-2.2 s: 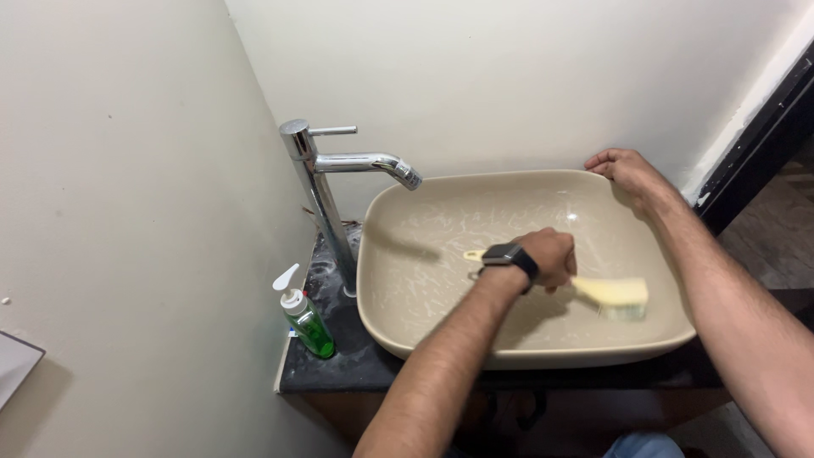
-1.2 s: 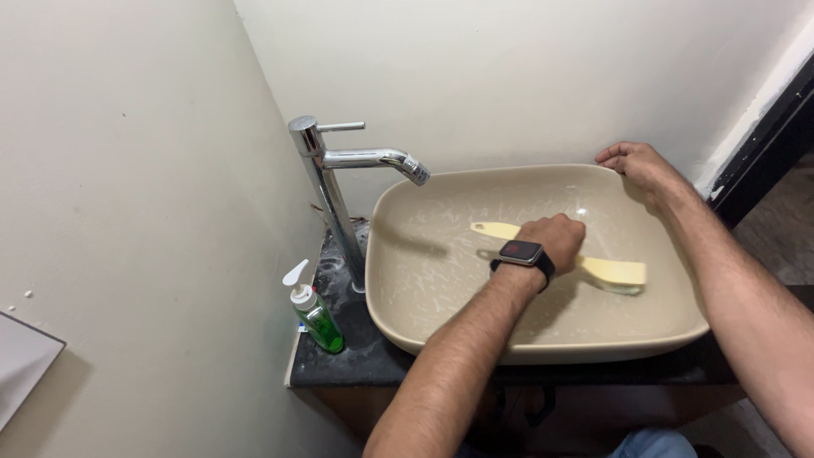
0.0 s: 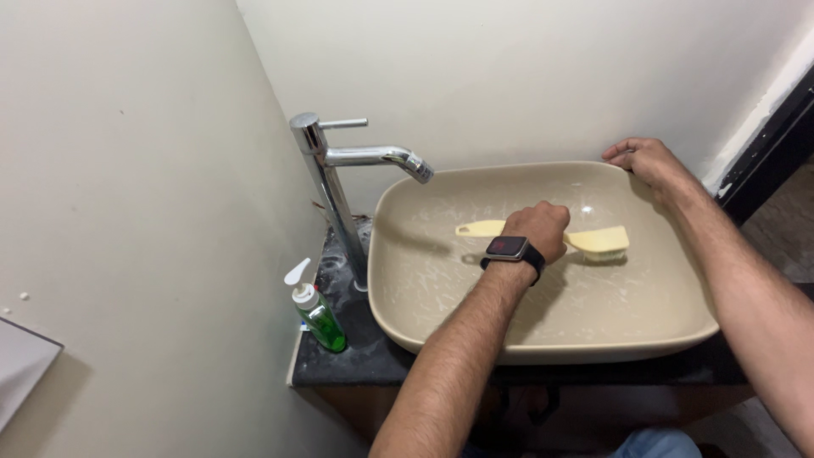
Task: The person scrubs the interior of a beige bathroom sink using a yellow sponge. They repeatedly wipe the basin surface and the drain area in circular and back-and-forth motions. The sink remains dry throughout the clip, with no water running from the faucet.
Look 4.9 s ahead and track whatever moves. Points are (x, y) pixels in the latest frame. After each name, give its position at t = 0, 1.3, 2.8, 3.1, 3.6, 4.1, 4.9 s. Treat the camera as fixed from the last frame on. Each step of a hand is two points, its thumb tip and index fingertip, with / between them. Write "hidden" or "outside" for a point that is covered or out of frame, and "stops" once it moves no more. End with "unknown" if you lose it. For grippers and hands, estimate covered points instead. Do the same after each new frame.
yellow long-handled scrub brush: (557, 237) (454, 228) (510, 227) (507, 216) (450, 224) (411, 245) (483, 276)
left hand: (552, 238)/(555, 231) (489, 229)/(475, 232) (522, 231)/(523, 224) (528, 223)/(528, 223) (477, 228)/(469, 224) (444, 247)/(439, 248) (506, 287)/(498, 287)

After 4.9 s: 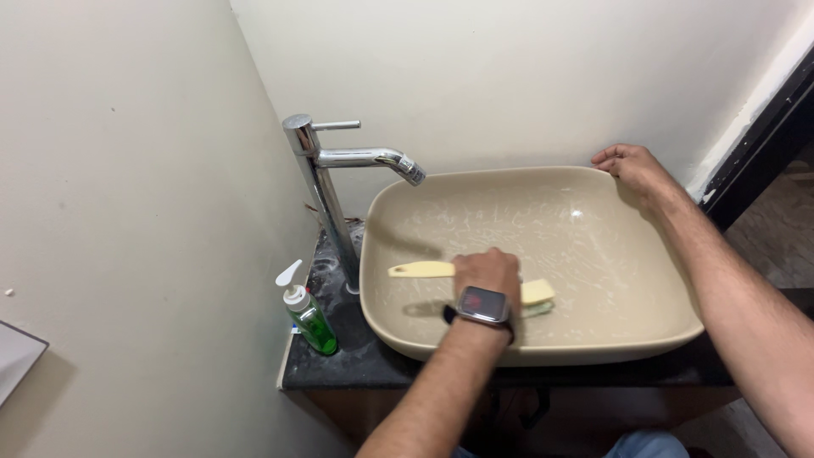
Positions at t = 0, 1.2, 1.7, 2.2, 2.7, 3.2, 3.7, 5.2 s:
yellow long-handled scrub brush: (478, 277) (406, 273) (471, 222) (466, 193) (449, 194) (379, 222) (393, 213) (523, 186)
left hand: (501, 288)/(493, 288) (451, 285)/(441, 283) (484, 233)/(482, 236) (463, 194)/(464, 193) (440, 196)/(447, 197) (412, 212)/(398, 210) (427, 212)/(416, 210) (530, 191)/(529, 190)

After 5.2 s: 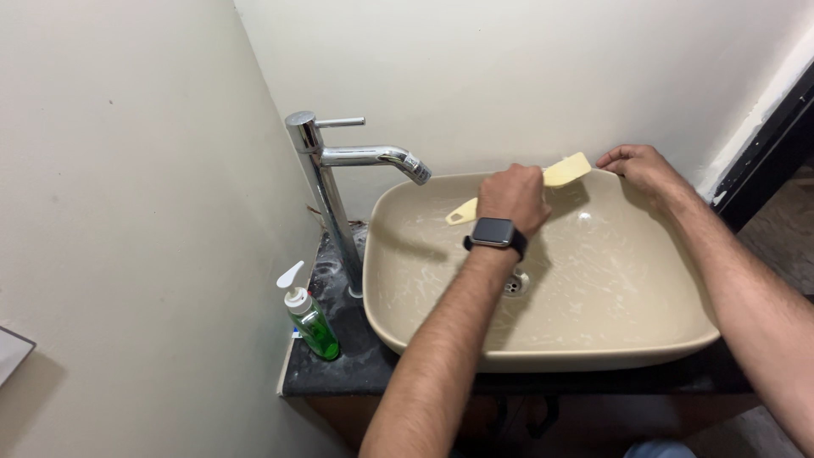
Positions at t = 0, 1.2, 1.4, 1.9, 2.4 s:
yellow long-handled scrub brush: (523, 190) (501, 241) (465, 226) (545, 217) (543, 239)
left hand: (529, 195)/(528, 194) (485, 242)/(488, 242) (447, 225)/(455, 222) (540, 225)/(539, 227) (539, 237)/(540, 239)

